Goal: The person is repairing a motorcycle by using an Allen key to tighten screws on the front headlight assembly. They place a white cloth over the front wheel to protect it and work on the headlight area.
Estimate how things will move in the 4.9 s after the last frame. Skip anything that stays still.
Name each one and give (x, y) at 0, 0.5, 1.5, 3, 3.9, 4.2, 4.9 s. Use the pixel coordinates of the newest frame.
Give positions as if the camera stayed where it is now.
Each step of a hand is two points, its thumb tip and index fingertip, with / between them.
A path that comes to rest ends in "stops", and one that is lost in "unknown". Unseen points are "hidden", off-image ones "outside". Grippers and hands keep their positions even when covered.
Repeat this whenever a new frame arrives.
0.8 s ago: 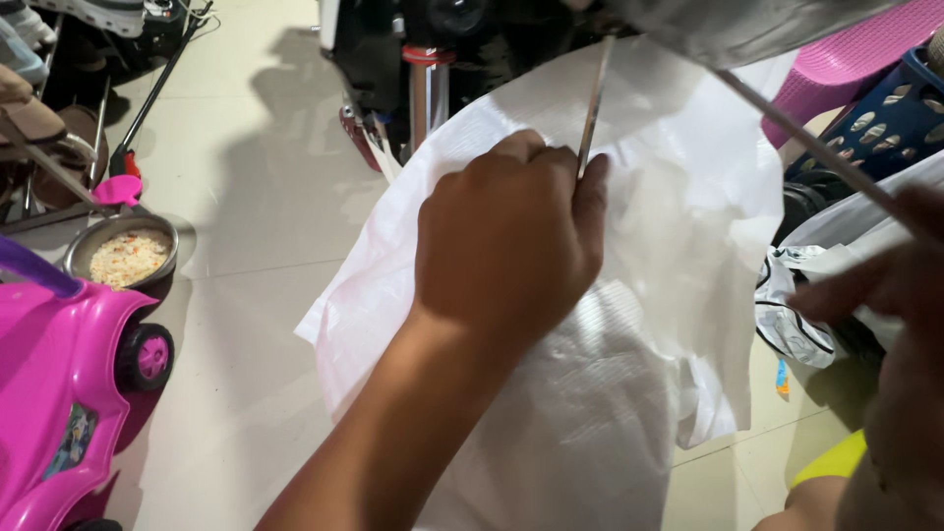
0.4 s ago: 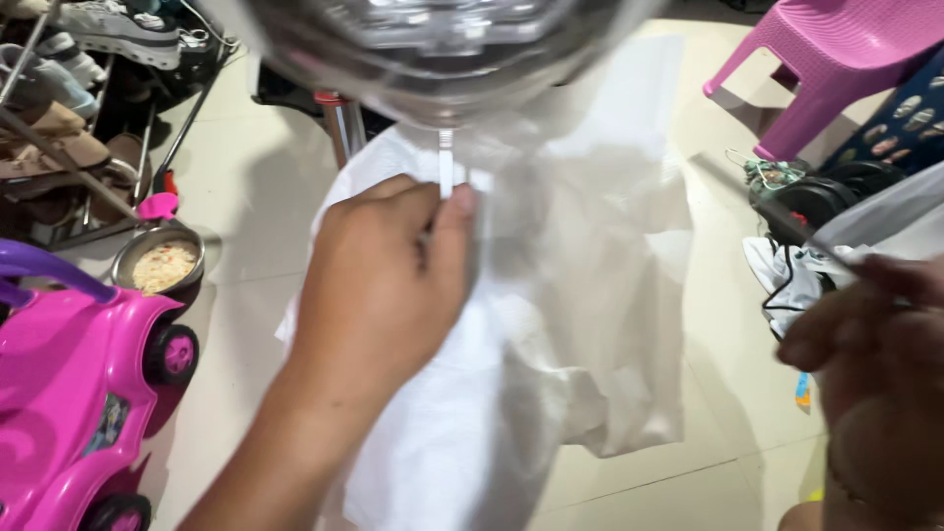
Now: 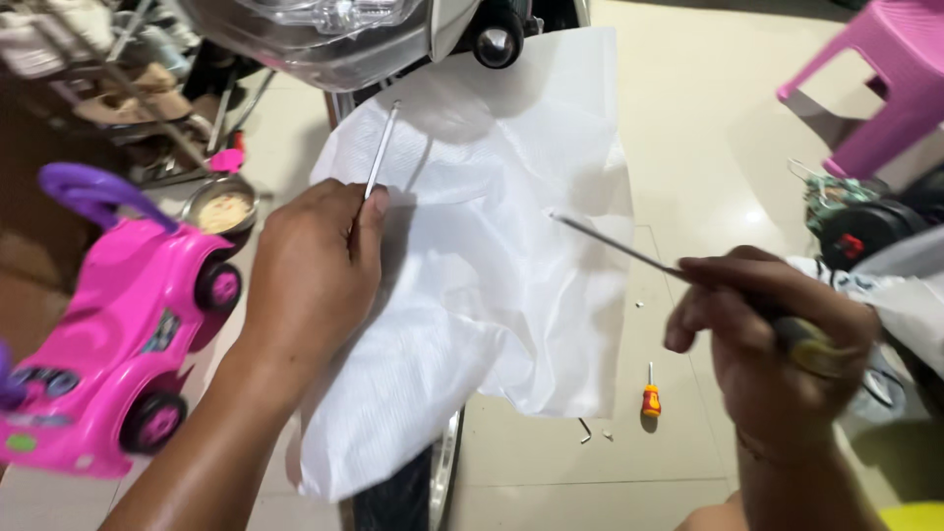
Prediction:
metal Allen key: (378, 159) (579, 429) outside stops
long screwdriver with black and yellow handle: (693, 280) (611, 288) (538, 413) (527, 436) stops
white woven sack cloth: (469, 251) (469, 251) (469, 251) (469, 251) (448, 269) (428, 269) (398, 312)
left hand: (387, 190)/(371, 212) (572, 449)/(566, 465) (548, 483)/(529, 466) (120, 502)/(150, 420) (361, 318)/(304, 242) (378, 290)/(318, 206) (426, 277)/(416, 187)
right hand: (729, 291)/(700, 266) (613, 292)/(602, 285) (530, 426)/(526, 391) (489, 441)/(436, 364) (587, 263)/(585, 246) (577, 251)/(618, 161) (433, 278)/(444, 206)

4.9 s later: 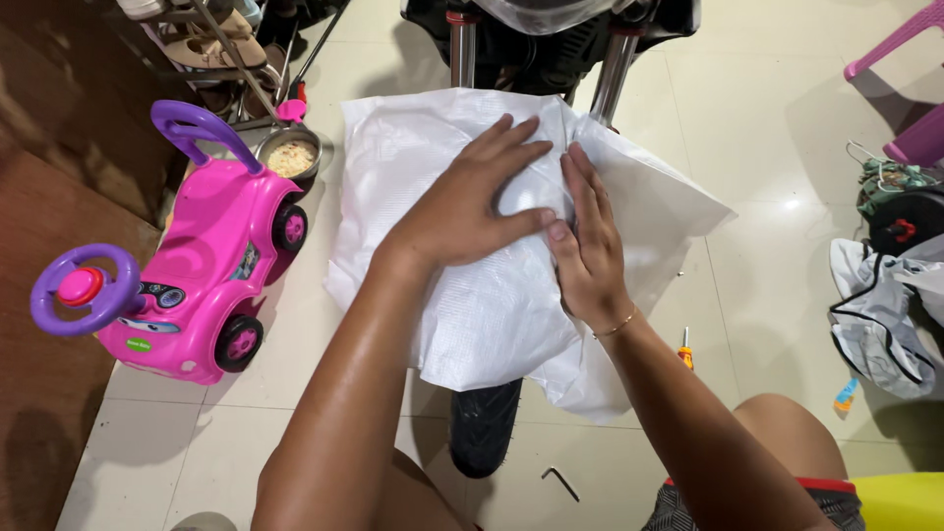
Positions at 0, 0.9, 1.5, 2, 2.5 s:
white woven sack cloth: (516, 251) (529, 250) (542, 240) (543, 238) (550, 234)
left hand: (548, 223)/(546, 146) (539, 203)/(498, 129) (546, 287)/(496, 158) (547, 280)/(490, 150) (548, 274)/(487, 149)
right hand: (554, 224)/(569, 164) (540, 174)/(524, 124) (568, 188)/(569, 155) (556, 200)/(562, 158) unknown

